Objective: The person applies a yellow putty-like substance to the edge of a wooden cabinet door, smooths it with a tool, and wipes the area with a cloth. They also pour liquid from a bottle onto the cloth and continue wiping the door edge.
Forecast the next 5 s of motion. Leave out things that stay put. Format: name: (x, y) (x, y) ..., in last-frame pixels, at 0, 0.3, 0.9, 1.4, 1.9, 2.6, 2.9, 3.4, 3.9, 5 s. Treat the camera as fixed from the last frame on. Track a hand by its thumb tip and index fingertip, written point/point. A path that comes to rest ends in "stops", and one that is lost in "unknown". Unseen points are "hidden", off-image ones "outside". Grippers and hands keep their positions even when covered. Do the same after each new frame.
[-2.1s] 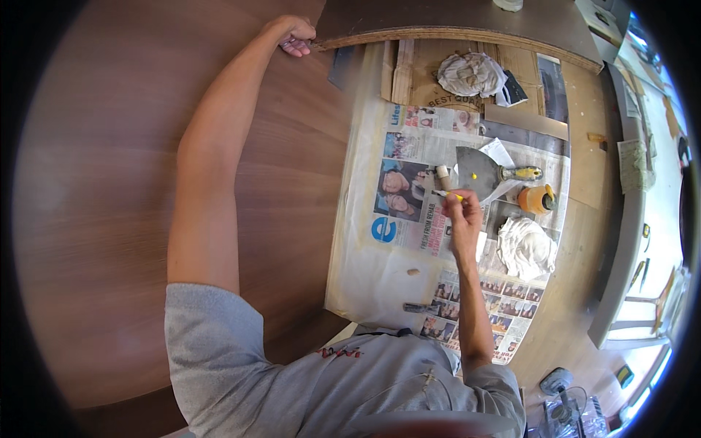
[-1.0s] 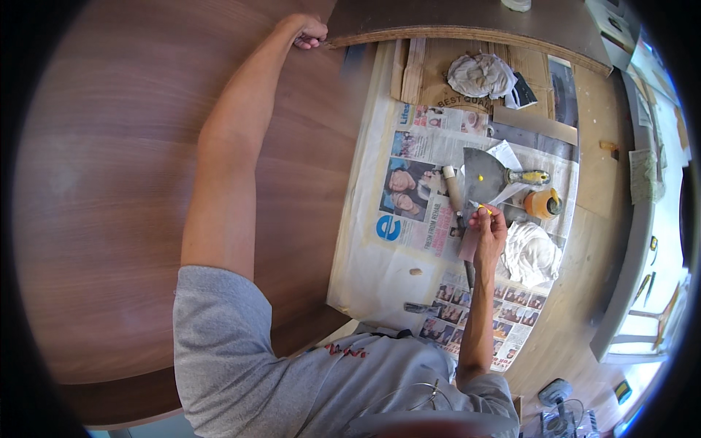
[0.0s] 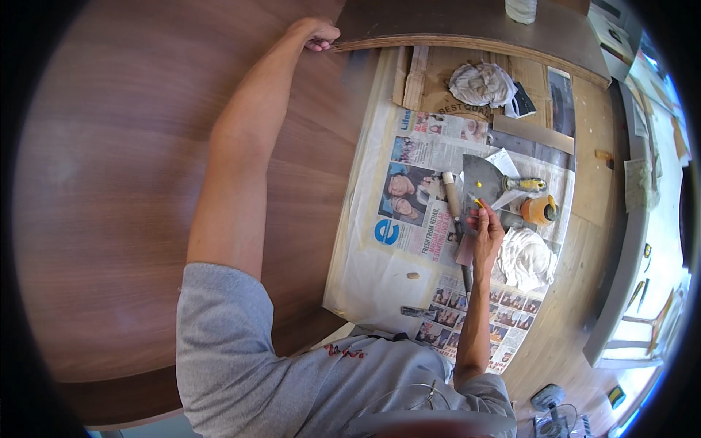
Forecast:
small yellow glue tube: (479, 204) (477, 201) (479, 202) (483, 200) (491, 201) (477, 202) (470, 193) (480, 156) (471, 93) (448, 41)
left hand: (335, 38)/(330, 44) (362, 36)/(335, 42) (364, 36)/(337, 41) (363, 37)/(337, 39) (362, 37)/(336, 40) (416, 32)/(395, 12) (422, 33)/(402, 11) (421, 35)/(410, 13) (419, 37)/(427, 22) (417, 34)/(426, 22)
right hand: (483, 210)/(479, 200) (482, 208)/(478, 201) (484, 207)/(480, 199) (488, 205)/(484, 197) (497, 207)/(493, 198) (482, 207)/(478, 200) (475, 198)/(470, 190) (489, 161)/(479, 153) (481, 97)/(472, 91) (450, 49)/(452, 43)

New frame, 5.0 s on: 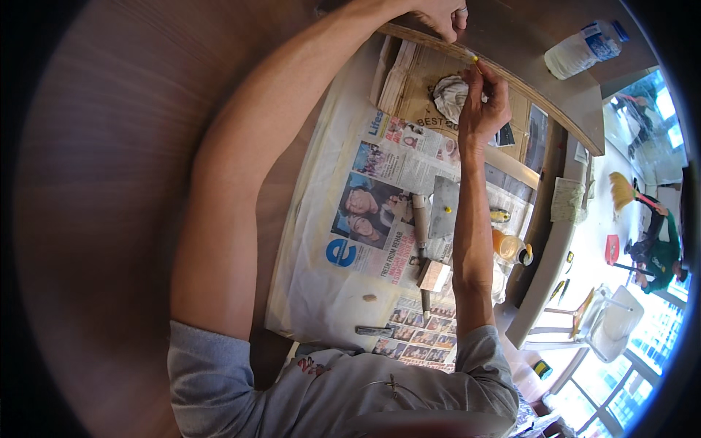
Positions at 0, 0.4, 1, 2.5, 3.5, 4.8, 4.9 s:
small yellow glue tube: (475, 60) (472, 58) (473, 57) (468, 56) (472, 56) (438, 257) (441, 264)
left hand: (449, 40)/(459, 28) (451, 40)/(461, 27) (453, 35)/(461, 22) (454, 39)/(460, 23) (456, 40)/(460, 21) (439, 35)/(458, 12) (439, 35)/(459, 13)
right hand: (475, 70)/(479, 64) (470, 68)/(474, 65) (473, 64)/(477, 67) (466, 63)/(471, 67) (468, 60)/(477, 73) (439, 264)/(440, 255) (444, 270)/(448, 260)

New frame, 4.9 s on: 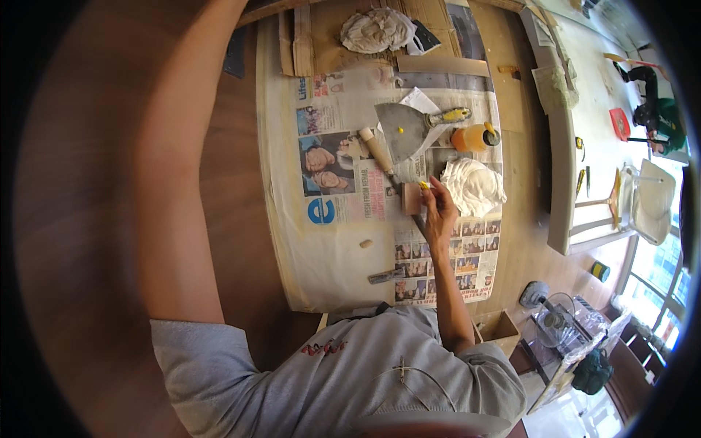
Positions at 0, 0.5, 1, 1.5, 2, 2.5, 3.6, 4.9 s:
small yellow glue tube: (424, 186) (456, 198) (453, 197) (452, 196) (452, 194) (452, 196) (452, 196) (419, 140)
right hand: (428, 190)/(430, 180) (459, 201)/(459, 196) (457, 201)/(456, 197) (456, 199)/(455, 196) (457, 199)/(456, 196) (458, 201)/(457, 197) (457, 200)/(457, 196) (419, 143)/(424, 136)

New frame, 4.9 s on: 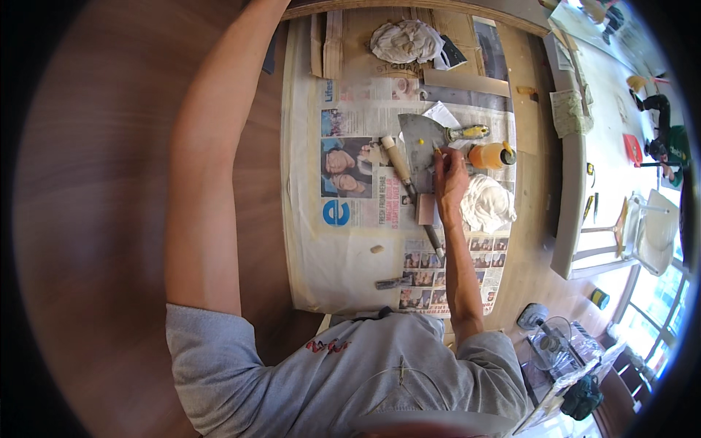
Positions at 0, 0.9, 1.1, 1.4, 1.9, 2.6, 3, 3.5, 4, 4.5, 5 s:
right hand: (437, 155)/(443, 150) (446, 174)/(447, 171) stops

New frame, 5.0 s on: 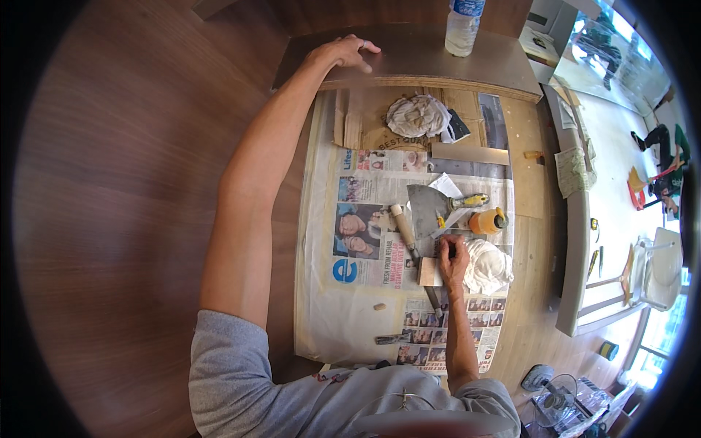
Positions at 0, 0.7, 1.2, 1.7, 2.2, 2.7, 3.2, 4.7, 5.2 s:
small yellow glue tube: (441, 221) (441, 221) (441, 221) (441, 221) (441, 221) (438, 215) (463, 285) (483, 334) (486, 332)
tiny yellow tube cap: hidden hidden hidden hidden hidden (485, 257) (505, 265) (499, 314) (506, 316)
left hand: (364, 74)/(375, 52) (366, 74)/(376, 51) (362, 71)/(376, 51) (366, 72)/(377, 55) (410, 147)/(409, 146) (436, 204)/(427, 200) (466, 272)/(464, 269) (489, 326)/(492, 297) (494, 327)/(498, 294)
right hand: (445, 242)/(447, 239) (445, 241)/(447, 239) (445, 241)/(446, 238) (445, 240)/(447, 239) (448, 233)/(448, 231) (489, 260)/(488, 252) (507, 269)/(507, 263) (505, 316)/(500, 308) (509, 319)/(504, 311)

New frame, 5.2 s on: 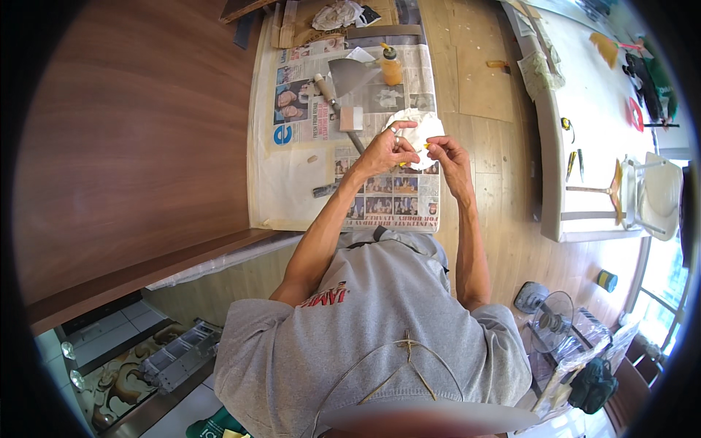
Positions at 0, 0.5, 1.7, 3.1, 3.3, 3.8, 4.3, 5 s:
small yellow glue tube: (406, 161) (405, 160) (424, 166) (399, 152) stops
bottle of orange liquid with spout: (391, 67) (391, 67) (391, 67) (391, 67) (391, 67) (391, 67) (382, 78) (326, 147)
left hand: (416, 158)/(415, 126) (416, 159)/(416, 125) (424, 171)/(427, 144) (433, 118)/(418, 108) (433, 105)/(413, 95) (408, 79)/(370, 78) (398, 84)/(373, 86) (338, 138)/(320, 157)
right hand: (429, 146)/(425, 142) (422, 149)/(419, 147) (427, 158)/(427, 170) (536, 149)/(531, 141) (532, 145)/(528, 133) (475, 44)/(467, 36) outside outside

